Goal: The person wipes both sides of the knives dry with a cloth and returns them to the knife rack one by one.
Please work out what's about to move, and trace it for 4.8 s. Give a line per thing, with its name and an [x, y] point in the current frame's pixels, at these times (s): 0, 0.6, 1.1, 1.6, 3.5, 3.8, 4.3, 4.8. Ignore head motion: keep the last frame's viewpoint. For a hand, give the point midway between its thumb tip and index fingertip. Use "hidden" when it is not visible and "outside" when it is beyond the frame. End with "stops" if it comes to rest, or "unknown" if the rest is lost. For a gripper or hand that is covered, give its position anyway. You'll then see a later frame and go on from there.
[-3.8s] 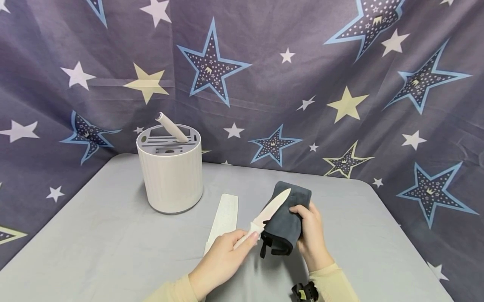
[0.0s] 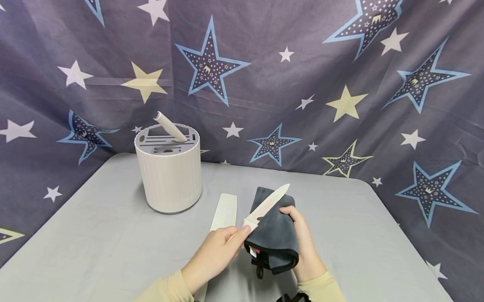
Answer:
dark gray folded cloth: [272, 231] [275, 230] [283, 225] [293, 220] [286, 227] [278, 233] [270, 240] hidden
right hand: [267, 209] [272, 209] [280, 206] [293, 201] [282, 208] [273, 212] [264, 218] unknown

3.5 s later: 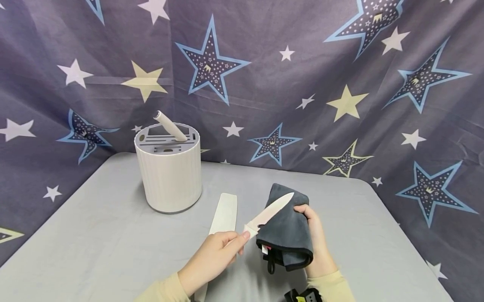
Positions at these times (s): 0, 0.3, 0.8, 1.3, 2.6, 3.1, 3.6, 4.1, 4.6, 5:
small pale pink knife: [255, 224] [255, 223] [255, 223] [256, 224] [247, 215] [236, 210] [235, 209] [238, 212] stops
dark gray folded cloth: [287, 226] [278, 233] [270, 239] hidden [289, 219] [280, 224] [262, 232] [255, 237] [253, 240] [251, 242]
left hand: [239, 244] [240, 243] [241, 243] [241, 243] [238, 231] [231, 223] [227, 221] [235, 227] [233, 231] [231, 229]
right hand: [283, 208] [273, 212] [264, 218] unknown

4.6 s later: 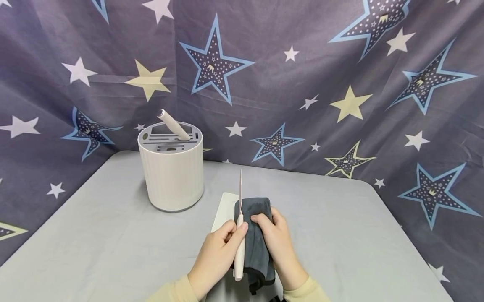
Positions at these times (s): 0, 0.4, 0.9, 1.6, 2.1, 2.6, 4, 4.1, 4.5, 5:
small pale pink knife: [240, 216] [239, 215] [233, 208] [231, 207] [240, 213] [246, 221] [239, 212] [238, 210] [233, 206] [237, 209]
dark gray folded cloth: [256, 241] [253, 243] [246, 249] [243, 252] [251, 246] [258, 239] [250, 247] [248, 249] [243, 251] [248, 248]
left hand: [236, 232] [234, 230] [228, 221] [227, 219] [234, 228] [240, 237] [233, 227] [232, 225] [228, 220] [231, 223]
right hand: [247, 213] [244, 216] [238, 221] [237, 222] [244, 216] [250, 211] [243, 218] [241, 219] [238, 221] [240, 218]

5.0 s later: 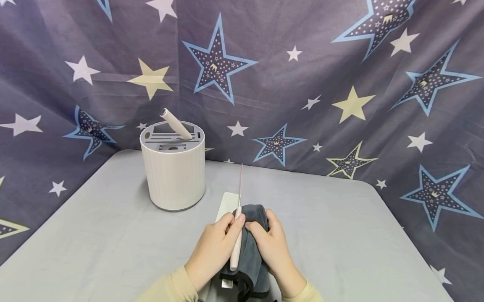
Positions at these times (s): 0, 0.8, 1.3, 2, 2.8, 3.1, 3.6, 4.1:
small pale pink knife: [239, 209] [248, 212] [246, 210] [238, 208] [237, 208] [238, 208] [246, 213] [245, 217]
dark gray folded cloth: [250, 248] [264, 235] [267, 234] [261, 235] stops
left hand: [233, 223] [244, 229] [238, 219] [228, 212] [232, 213] [235, 214] [241, 217] [240, 223]
right hand: [242, 218] [258, 208] [262, 206] [260, 208] [258, 207] [256, 205] [253, 205] [252, 207]

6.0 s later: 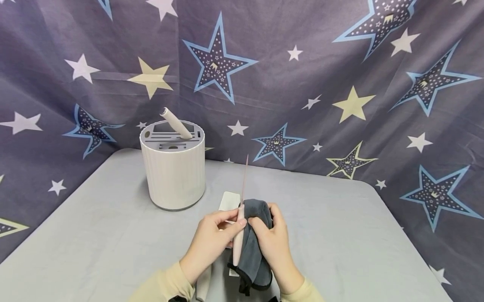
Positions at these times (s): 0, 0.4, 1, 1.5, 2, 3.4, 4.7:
small pale pink knife: [241, 209] [246, 214] [248, 217] [245, 215] [239, 205] [249, 214] [217, 191]
dark gray folded cloth: [253, 243] [258, 235] [259, 234] [256, 239] [252, 248] [258, 242] [278, 225]
left hand: [238, 215] [243, 220] [245, 224] [243, 221] [237, 210] [245, 220] [208, 202]
right hand: [246, 213] [251, 206] [253, 205] [250, 211] [244, 218] [252, 212] [279, 200]

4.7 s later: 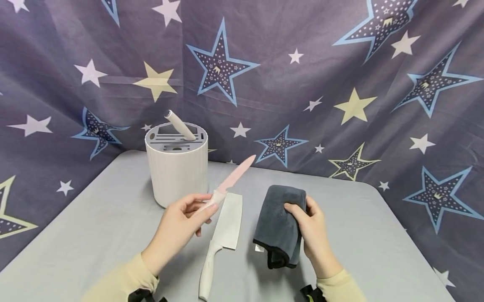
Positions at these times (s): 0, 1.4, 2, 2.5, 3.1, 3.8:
small pale pink knife: [220, 191] [174, 139] [141, 115] [128, 113] [142, 122] [155, 129]
dark gray folded cloth: [280, 225] [304, 233] [307, 235] [306, 238] [303, 239] [303, 241]
left hand: [211, 202] [153, 143] [108, 97] [101, 90] [125, 104] [148, 116]
right hand: [281, 200] [305, 207] [307, 209] [307, 211] [304, 213] [304, 215]

